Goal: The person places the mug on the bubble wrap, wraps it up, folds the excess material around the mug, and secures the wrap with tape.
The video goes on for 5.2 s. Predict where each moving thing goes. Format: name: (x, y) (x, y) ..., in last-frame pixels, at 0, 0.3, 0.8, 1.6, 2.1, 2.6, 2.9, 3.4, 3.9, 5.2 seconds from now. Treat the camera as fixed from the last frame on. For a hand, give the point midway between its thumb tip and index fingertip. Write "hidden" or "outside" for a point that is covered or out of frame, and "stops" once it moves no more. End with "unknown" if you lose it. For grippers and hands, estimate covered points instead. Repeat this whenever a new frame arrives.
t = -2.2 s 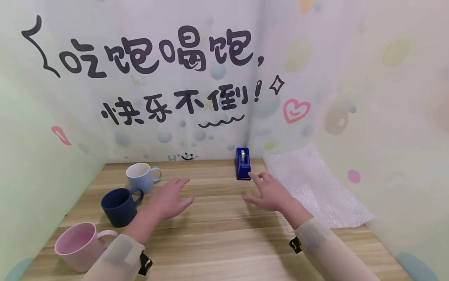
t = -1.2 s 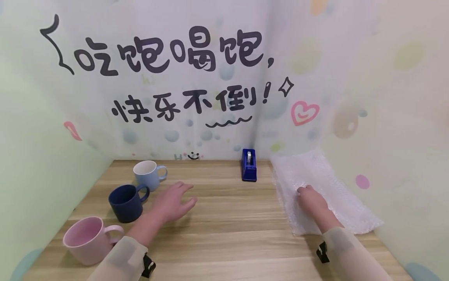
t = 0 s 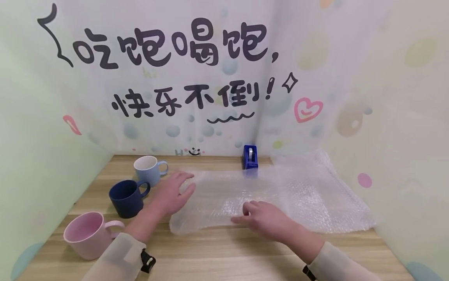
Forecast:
pink mug: (88, 235) (88, 235) (88, 235) (88, 235) (88, 235) (98, 235) (99, 234) (172, 187) (226, 180) (229, 186)
bubble wrap sheet: (226, 200) (223, 211) stops
left hand: (194, 181) (199, 211) (198, 215) (151, 177) (99, 205) (94, 225) (94, 221) (170, 181) (225, 175) (228, 185)
right hand: (239, 219) (238, 233) (242, 216) stops

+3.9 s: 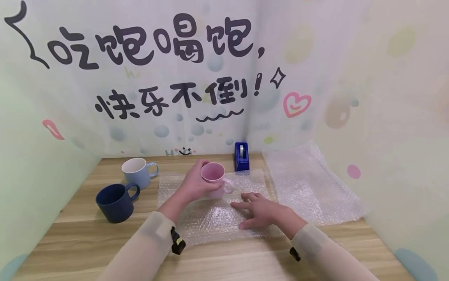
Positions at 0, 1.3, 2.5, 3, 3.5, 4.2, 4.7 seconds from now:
left hand: (215, 174) (219, 184) (217, 186) (165, 178) (174, 176) (216, 181) (216, 186)
right hand: (235, 215) (259, 175) (224, 183) stops

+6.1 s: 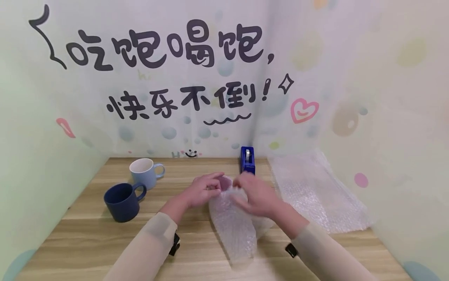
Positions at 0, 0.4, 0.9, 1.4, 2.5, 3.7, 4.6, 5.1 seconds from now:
bubble wrap sheet: (232, 215) (232, 211) (231, 208) (225, 200) (224, 200) (233, 201) (226, 204) (224, 200)
left hand: (218, 193) (217, 194) (217, 194) (217, 181) (217, 190) (218, 190) (224, 190) (223, 189)
right hand: (229, 204) (234, 249) (226, 237) (216, 181) (223, 194) (237, 184) (230, 193) (229, 213)

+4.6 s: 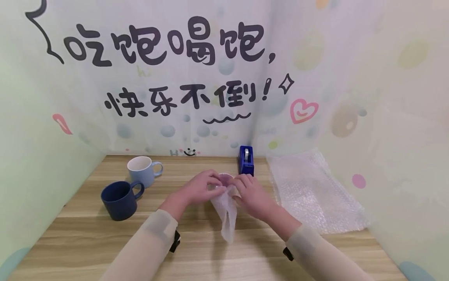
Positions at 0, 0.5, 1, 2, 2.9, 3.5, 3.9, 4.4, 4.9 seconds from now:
right hand: (229, 193) (229, 212) (229, 185) (229, 181) (226, 191) (226, 190) (231, 179) (248, 164) (245, 157)

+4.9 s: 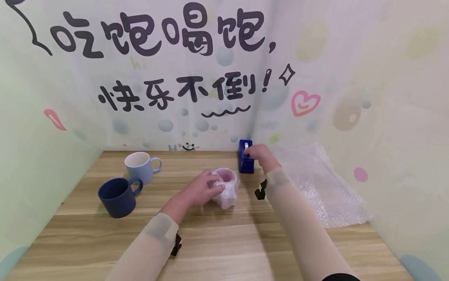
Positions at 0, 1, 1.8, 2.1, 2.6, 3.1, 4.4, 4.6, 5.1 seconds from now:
strip of clear tape: hidden (248, 156) (249, 159) (251, 164) (248, 176) hidden (247, 176) (246, 179) (244, 169)
right hand: (245, 152) (248, 161) (249, 167) (250, 174) (249, 192) unknown

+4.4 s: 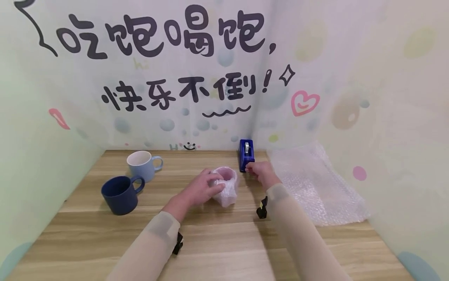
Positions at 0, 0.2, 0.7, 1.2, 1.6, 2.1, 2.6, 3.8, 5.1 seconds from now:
strip of clear tape: (247, 175) (246, 178) (245, 168) (228, 171) (225, 170) (223, 171) (226, 169) (224, 175) hidden
left hand: (224, 183) (224, 182) (223, 182) (223, 181) (223, 181) (227, 184) (226, 183) (228, 186) (211, 178)
right hand: (247, 169) (246, 170) (244, 157) (228, 159) (224, 157) (221, 159) unknown

